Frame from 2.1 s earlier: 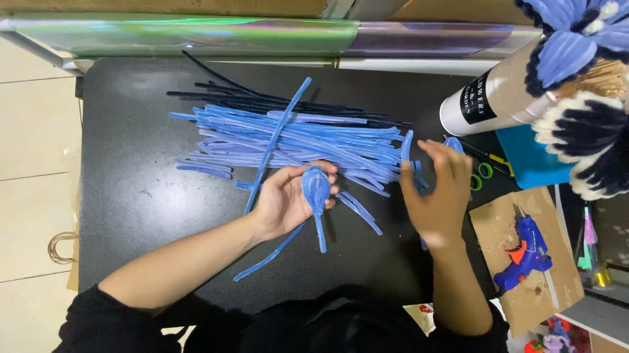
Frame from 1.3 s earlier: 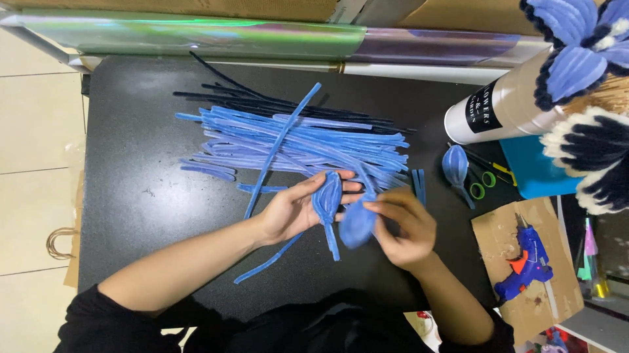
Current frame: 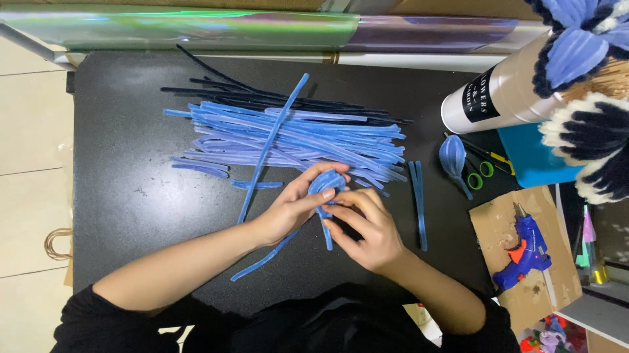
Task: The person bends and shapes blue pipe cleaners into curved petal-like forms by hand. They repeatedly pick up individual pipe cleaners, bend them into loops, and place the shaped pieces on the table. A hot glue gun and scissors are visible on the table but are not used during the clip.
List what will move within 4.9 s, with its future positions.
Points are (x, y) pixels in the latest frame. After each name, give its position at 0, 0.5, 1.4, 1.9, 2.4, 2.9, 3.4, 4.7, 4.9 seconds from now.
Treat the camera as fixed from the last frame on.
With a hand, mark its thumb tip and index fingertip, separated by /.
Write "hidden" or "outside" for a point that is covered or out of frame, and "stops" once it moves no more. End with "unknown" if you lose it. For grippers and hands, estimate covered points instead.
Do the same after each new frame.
blue pipe cleaner petal: (320, 188) (323, 200) (327, 197) (322, 193) (320, 190) (322, 196) (325, 200) hidden hidden
blue pipe cleaner petal: (331, 184) (332, 197) (336, 197) (331, 194) (327, 190) (331, 193) (338, 205) (360, 203) (357, 205)
left hand: (329, 192)/(344, 169) (320, 180)/(345, 176) (335, 197)/(349, 188) (323, 179)/(341, 171) (322, 180)/(338, 169) (323, 179)/(345, 163) (337, 193)/(357, 177) (352, 217)/(356, 228) (349, 217)/(354, 230)
right hand: (327, 219)/(327, 209) (326, 214)/(347, 182) (326, 212)/(345, 178) (337, 216)/(334, 196) (318, 221)/(327, 197) (380, 192)/(375, 186) (353, 200)/(350, 192) (350, 207)/(342, 188) (349, 207)/(342, 190)

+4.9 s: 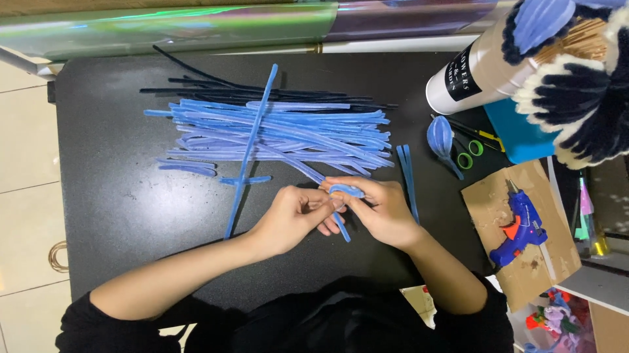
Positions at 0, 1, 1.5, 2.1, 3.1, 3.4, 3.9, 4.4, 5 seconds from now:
blue pipe cleaner petal: (344, 192) (336, 202) (334, 201) (343, 193) (346, 205) (339, 199) (340, 180) (335, 173) (334, 173)
left hand: (336, 204)/(342, 217) (341, 213)/(342, 228) (341, 212)/(342, 227) (340, 207)/(342, 224) (327, 188)/(337, 177) (320, 187)/(325, 183) (317, 179)/(319, 170) (313, 169)/(314, 161) (312, 172)/(313, 163)
right hand: (336, 195)/(327, 179) (342, 196)/(329, 187) (339, 194)/(328, 182) (350, 180)/(345, 169) (413, 191)/(384, 170) (353, 215)/(350, 184) (373, 179)/(359, 154) (359, 181)/(361, 166) (359, 181)/(361, 171)

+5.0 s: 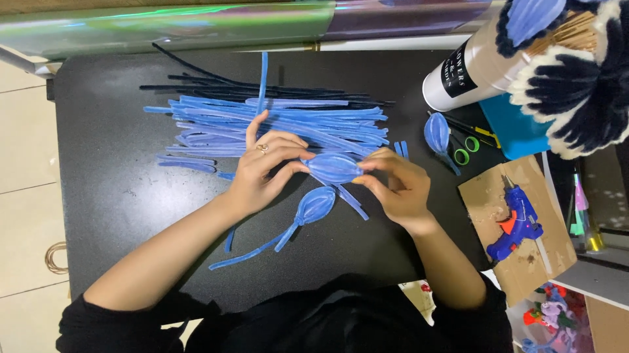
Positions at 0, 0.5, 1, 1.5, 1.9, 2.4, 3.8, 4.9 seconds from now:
blue pipe cleaner petal: (332, 168) (333, 167) (332, 173) (333, 175) (333, 168) (333, 166) (336, 183) (335, 172)
left hand: (311, 166)/(312, 157) (311, 165)/(313, 156) (311, 167)/(314, 161) (311, 168)/(315, 162) (312, 167)/(313, 158) (314, 168)/(315, 158) (315, 175)/(317, 171) (313, 170)/(316, 161)
right hand: (357, 175)/(359, 165) (356, 180)/(357, 159) (360, 172)/(350, 162) (356, 187)/(356, 167) (348, 183)/(354, 165) (355, 176)/(355, 165) (354, 193)/(352, 174) (365, 167)/(360, 159)

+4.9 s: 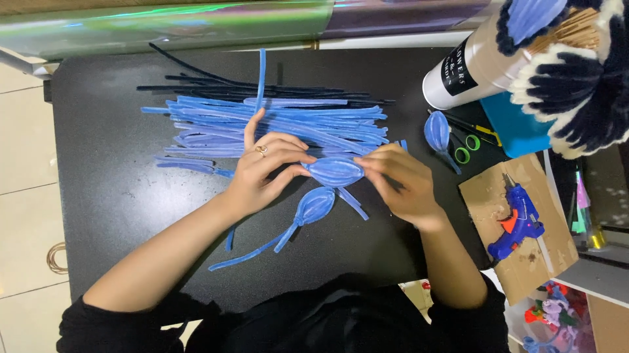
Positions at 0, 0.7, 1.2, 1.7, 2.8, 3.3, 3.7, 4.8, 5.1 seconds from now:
blue pipe cleaner petal: (334, 172) (328, 149) (344, 171) (336, 178) (341, 192) (342, 173) (335, 178) stops
left hand: (312, 170)/(314, 161) (315, 158)/(318, 145) (340, 199)/(345, 182) (341, 197)/(345, 202) (344, 209)/(346, 217) (325, 173)/(327, 168) (324, 175)/(327, 161) (324, 177)/(325, 166) (324, 179)/(323, 168)
right hand: (364, 167)/(359, 159) (358, 168)/(359, 147) (350, 165)/(349, 161) (338, 181)/(340, 166) (342, 174)/(335, 170) (344, 171)/(344, 164) (335, 177)/(338, 169) stops

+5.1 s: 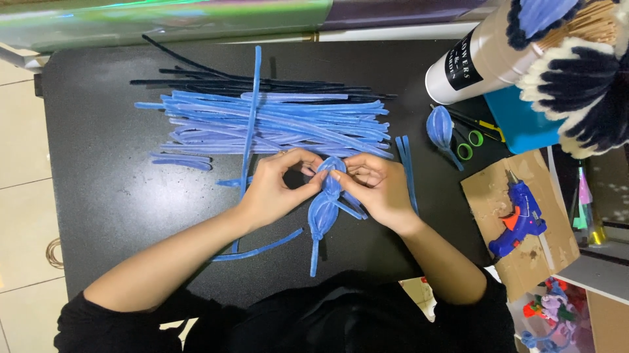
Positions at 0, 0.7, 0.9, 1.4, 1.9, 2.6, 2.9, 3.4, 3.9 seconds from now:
blue pipe cleaner petal: (322, 215) (322, 215) (322, 215) (322, 215) (322, 215) (322, 215) (322, 215) (322, 215) (346, 199)
blue pipe cleaner petal: (331, 176) (332, 175) (332, 175) (321, 174) stops
blue pipe cleaner petal: (439, 128) (439, 128) (439, 128) (440, 127) (335, 158) (345, 185) (348, 183) (260, 142) (276, 184)
left hand: (325, 177)/(325, 165) (327, 170)/(332, 154) (326, 171)/(330, 156) (324, 171)/(326, 157) (339, 191)/(344, 162) (343, 203)/(349, 189) (340, 188)/(353, 189) (274, 146)/(281, 134) (280, 207)/(286, 188)
right hand: (334, 177)/(339, 167) (336, 178)/(342, 166) (336, 177)/(341, 167) (437, 145)/(450, 144) (336, 186)/(335, 176) (345, 176)/(343, 164) (352, 170)/(351, 160) (343, 200)/(341, 189) (364, 182)/(358, 168)

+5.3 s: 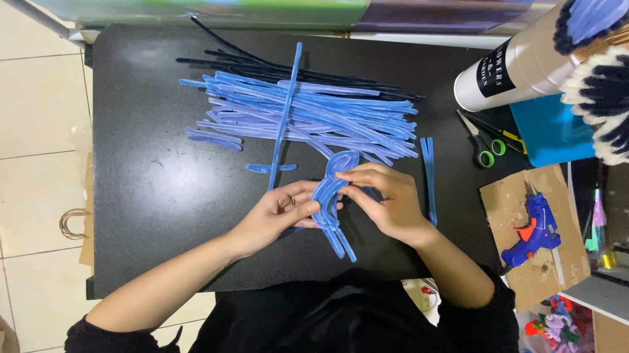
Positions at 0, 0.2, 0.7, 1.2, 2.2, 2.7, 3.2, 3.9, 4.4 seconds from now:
blue pipe cleaner petal: (329, 198) (327, 201) (325, 204) (289, 174) (313, 206) (301, 197) (300, 186) (323, 213) (322, 214)
blue pipe cleaner petal: (342, 163) (342, 163) (342, 163) (342, 163) (323, 207) (308, 193) (308, 183) (325, 208) (322, 210)
blue pipe cleaner petal: (320, 206) (318, 205) (318, 208) (279, 171) (305, 206) (294, 195) (293, 185) (319, 219) (317, 219)
left hand: (321, 205)/(335, 188) (321, 205)/(336, 187) (317, 205)/(338, 190) (273, 169)/(298, 149) (305, 199)/(335, 189) (310, 207)/(316, 168) (303, 202)/(304, 162) (308, 223)/(323, 194) (311, 222)/(325, 199)
right hand: (340, 188)/(337, 177) (336, 188)/(336, 175) (332, 189)/(329, 184) (360, 163)/(368, 131) (332, 190)/(330, 183) (339, 183)/(338, 183) (304, 211)/(309, 189) (335, 223)/(325, 207) (328, 227)/(325, 216)

